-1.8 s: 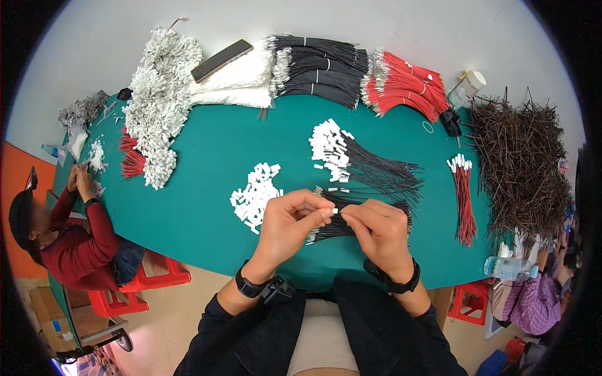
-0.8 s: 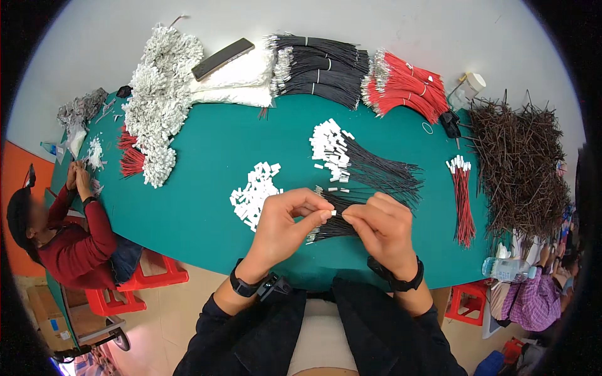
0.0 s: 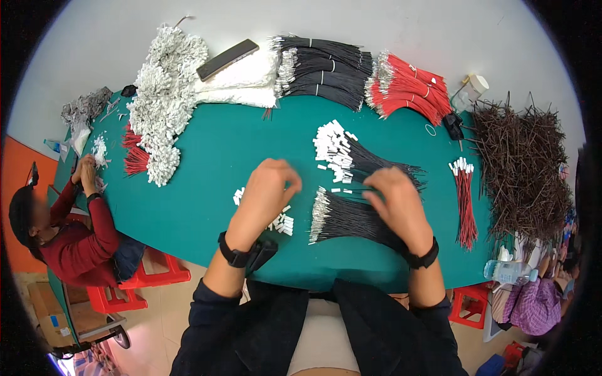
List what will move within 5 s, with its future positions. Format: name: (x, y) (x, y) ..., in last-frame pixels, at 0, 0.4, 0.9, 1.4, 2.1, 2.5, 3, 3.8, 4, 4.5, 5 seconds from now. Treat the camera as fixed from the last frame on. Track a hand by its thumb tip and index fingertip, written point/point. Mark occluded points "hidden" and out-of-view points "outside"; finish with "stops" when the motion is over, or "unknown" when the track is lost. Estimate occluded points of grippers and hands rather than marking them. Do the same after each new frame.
small white plastic connector: hidden hidden (324, 196) (325, 201) (325, 200) (329, 203) (333, 208) (334, 209) (346, 166) hidden hidden
black wire with metal terminal: hidden hidden (353, 207) (351, 207) (352, 209) (350, 209) (345, 211) (343, 210) (356, 168) hidden hidden
left hand: (292, 187)/(296, 180) (286, 208)/(287, 205) (321, 201)/(325, 190) (323, 204)/(327, 194) (319, 202)/(322, 193) (323, 206)/(324, 196) (326, 212)/(328, 202) (327, 213)/(328, 205) (326, 179)/(326, 166) (285, 208)/(287, 198) (297, 187)/(316, 195)
right hand: (368, 195)/(371, 185) (343, 218)/(346, 214) (356, 211)/(359, 207) (357, 210)/(361, 205) (358, 214)/(361, 204) (357, 214)/(359, 206) (352, 214)/(354, 208) (350, 215)/(350, 208) (363, 176)/(364, 169) (340, 218)/(346, 214) (353, 211)/(354, 210)

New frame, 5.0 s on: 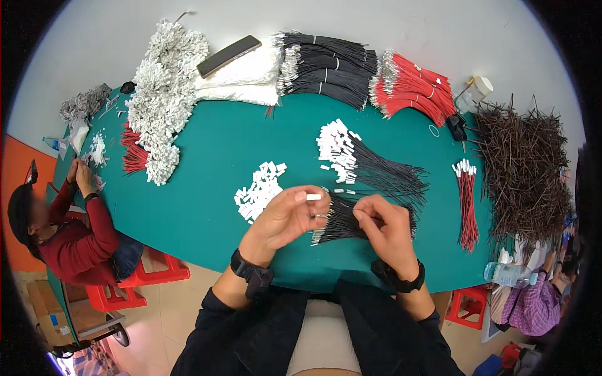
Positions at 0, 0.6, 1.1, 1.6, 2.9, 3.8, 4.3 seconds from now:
small white plastic connector: (313, 197) (332, 207) (332, 205) (335, 208) (339, 213) hidden hidden
left hand: (301, 189)/(320, 197) (322, 209)/(334, 199) (329, 208)/(333, 197) (330, 211)/(331, 202) (333, 217)/(334, 208) (288, 215)/(287, 214) (289, 219)/(289, 217)

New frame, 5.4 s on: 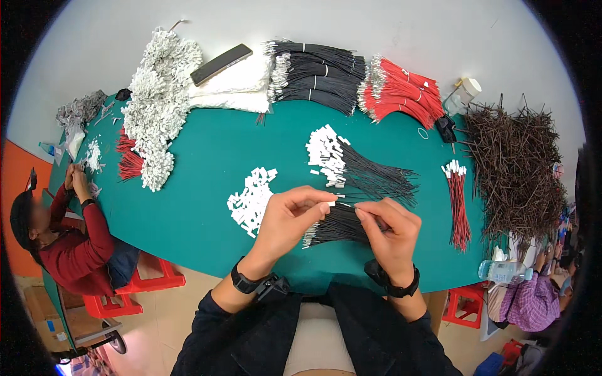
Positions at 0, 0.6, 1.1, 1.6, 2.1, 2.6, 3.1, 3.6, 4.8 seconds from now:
black wire with metal terminal: (353, 207) (348, 211) (342, 214) (340, 215) hidden hidden hidden hidden hidden
left hand: (327, 206)/(334, 198) (327, 208)/(331, 202) (326, 214)/(332, 205) (328, 215)/(332, 208) (283, 230)/(287, 221) (285, 221)/(287, 217) (321, 202)/(325, 188) (315, 198)/(319, 191) (317, 207)/(319, 197)
right hand: (359, 210)/(361, 205) (355, 214)/(358, 211) (349, 216)/(352, 212) (345, 217)/(348, 213) (345, 215)/(350, 207) (341, 218)/(346, 215) (350, 214)/(351, 207) stops

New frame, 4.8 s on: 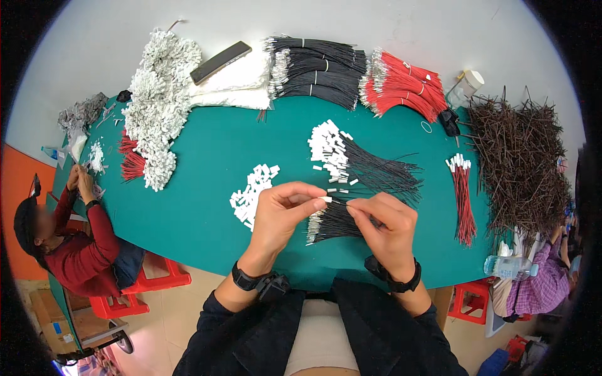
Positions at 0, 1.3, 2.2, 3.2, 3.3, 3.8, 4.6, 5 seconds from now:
small white plastic connector: hidden hidden (303, 201) (325, 196) (325, 196) (325, 198) (327, 202) (330, 204)
left hand: (320, 203)/(321, 193) (307, 193)/(309, 184) (301, 212)/(299, 202) (316, 193)/(319, 191) (317, 193)/(318, 193) (317, 195)/(322, 193) (320, 200)/(322, 195) (324, 202)/(325, 199)
right hand: (352, 208)/(353, 202) (361, 177)/(363, 170) (352, 213)/(354, 211) (352, 205)/(355, 199) (352, 206)/(354, 201) (351, 207)/(354, 201) (349, 211)/(352, 204) (346, 211)/(350, 206)

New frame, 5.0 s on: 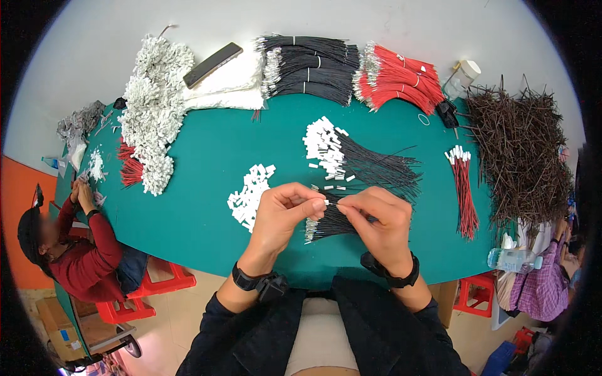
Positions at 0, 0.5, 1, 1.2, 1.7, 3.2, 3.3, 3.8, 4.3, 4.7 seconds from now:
left hand: (320, 201)/(320, 197) (321, 205)/(322, 202) (318, 198)/(320, 194) (317, 174)/(319, 168) (290, 219)/(291, 212) (312, 194)/(314, 192) (312, 194)/(314, 192) (314, 196)/(315, 192) (313, 198)/(314, 194) (315, 201)/(315, 197)
right hand: (342, 209)/(346, 203) (340, 209)/(341, 204) (347, 207)/(348, 203) (355, 180)/(355, 175) (341, 218)/(344, 213) (350, 208)/(352, 203) (350, 207)/(351, 202) (348, 208)/(350, 204) stops

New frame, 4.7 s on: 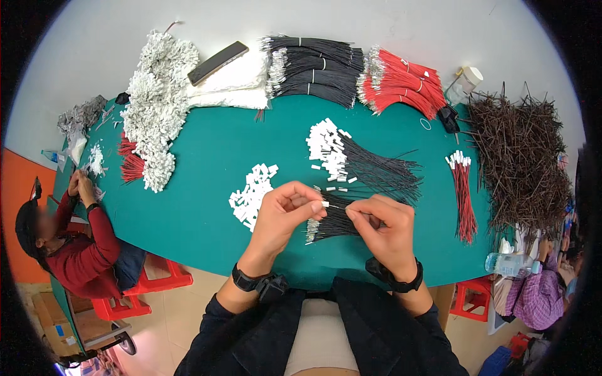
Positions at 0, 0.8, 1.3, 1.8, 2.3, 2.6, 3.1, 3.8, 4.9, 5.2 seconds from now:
small white plastic connector: hidden hidden hidden hidden (315, 196) (322, 198) (323, 200) (323, 203) (330, 208) (330, 208)
left hand: (318, 201)/(318, 198) (325, 212)/(327, 204) (317, 198)/(319, 191) (291, 210)/(292, 205) (308, 191)/(313, 186) (314, 192)/(319, 189) (315, 196)/(318, 192) (316, 201)/(318, 196) (324, 205)/(325, 203) (324, 205)/(324, 203)
right hand: (352, 211)/(353, 208) (348, 212)/(349, 208) (348, 205)/(351, 202) (339, 219)/(343, 216) (350, 211)/(349, 210) (350, 211)/(351, 205) (349, 209)/(351, 204) (348, 212)/(348, 207) stops

